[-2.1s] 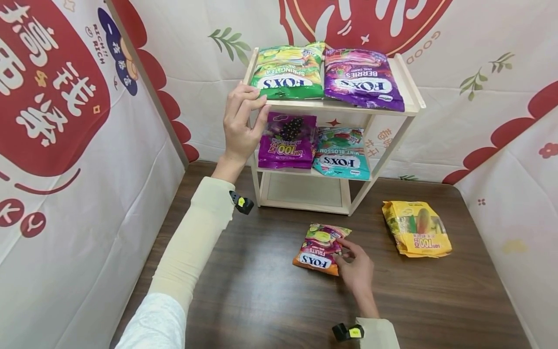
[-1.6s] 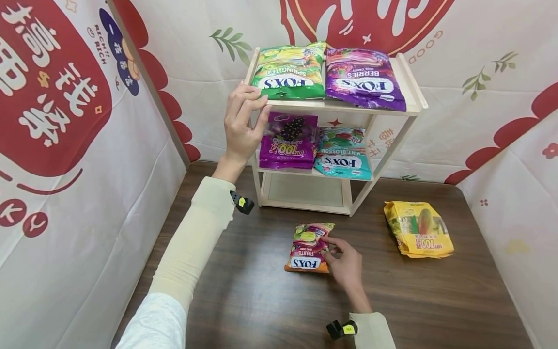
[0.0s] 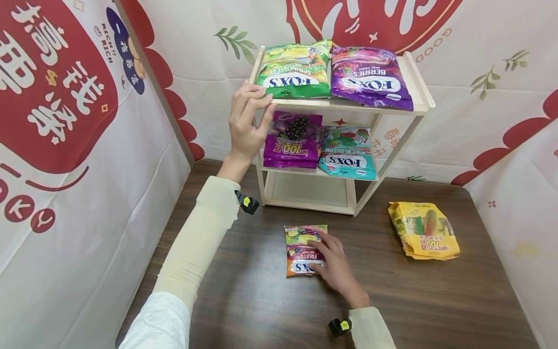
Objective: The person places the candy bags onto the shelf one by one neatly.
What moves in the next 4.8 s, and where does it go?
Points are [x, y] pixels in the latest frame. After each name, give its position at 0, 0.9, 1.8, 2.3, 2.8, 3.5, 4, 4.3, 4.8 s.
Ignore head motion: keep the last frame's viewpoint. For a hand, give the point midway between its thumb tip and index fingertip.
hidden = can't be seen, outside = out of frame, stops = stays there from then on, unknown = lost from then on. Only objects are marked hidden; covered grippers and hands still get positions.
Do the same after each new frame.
orange and magenta Fox's Fruits candy bag: [306, 251] [304, 251] [300, 251] [299, 250] [298, 251] [296, 250] stops

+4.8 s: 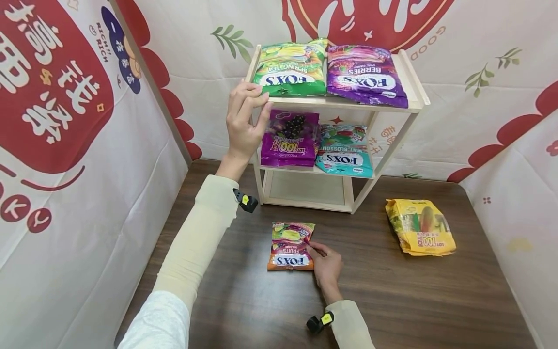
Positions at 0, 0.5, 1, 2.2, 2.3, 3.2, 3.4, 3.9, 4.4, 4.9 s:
orange and magenta Fox's Fruits candy bag: [291, 246] [289, 243] [288, 237] [288, 210] stops
right hand: [317, 244] [315, 240] [312, 234] [311, 207] [311, 206] [315, 203] [315, 206] [310, 210] [304, 217] [293, 227]

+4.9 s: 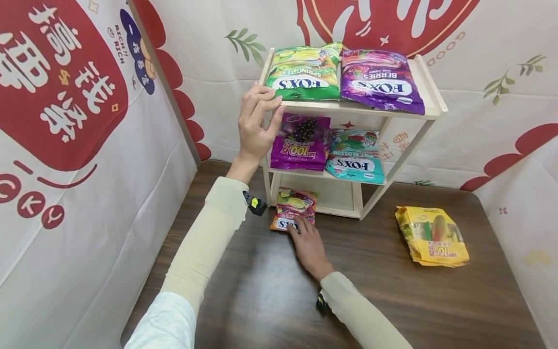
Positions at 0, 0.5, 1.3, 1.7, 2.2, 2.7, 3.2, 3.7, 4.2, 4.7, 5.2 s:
orange and magenta Fox's Fruits candy bag: [294, 210] [293, 209] [291, 195] [290, 194] [291, 193] [293, 193] [292, 191] [292, 189] stops
right hand: [301, 230] [300, 224] [301, 211] [299, 209] [290, 219] [293, 221] [294, 217] [295, 212] stops

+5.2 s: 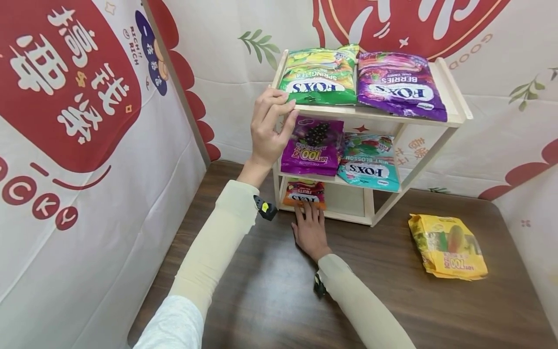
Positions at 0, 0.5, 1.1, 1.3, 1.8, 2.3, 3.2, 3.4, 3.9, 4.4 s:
right hand: [303, 214] [319, 221] [357, 231] [372, 234] [416, 249] [444, 264] [462, 282] [460, 283] [464, 279] [460, 276]

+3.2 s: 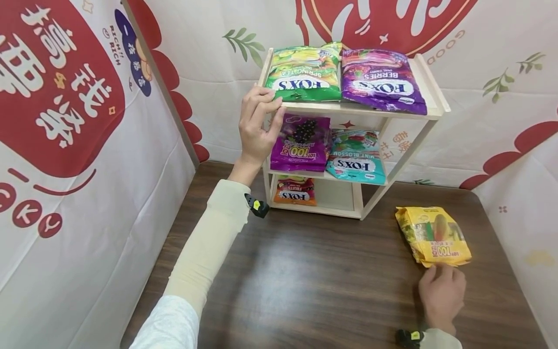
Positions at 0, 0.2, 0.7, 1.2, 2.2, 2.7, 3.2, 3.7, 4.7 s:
yellow mango gummy candy bag: [433, 236] [433, 236] [434, 235] [432, 233] [430, 233] [418, 238] [402, 243] [384, 266] [382, 265]
right hand: [447, 269] [445, 270] [447, 265] [444, 263] [440, 252] [427, 255] [407, 254] [392, 247] [426, 263]

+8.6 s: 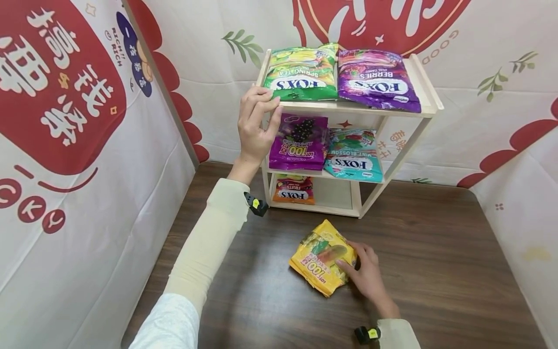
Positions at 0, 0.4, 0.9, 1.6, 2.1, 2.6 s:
right hand: [353, 251] [365, 260] [341, 265] [340, 259] [340, 257] [348, 254]

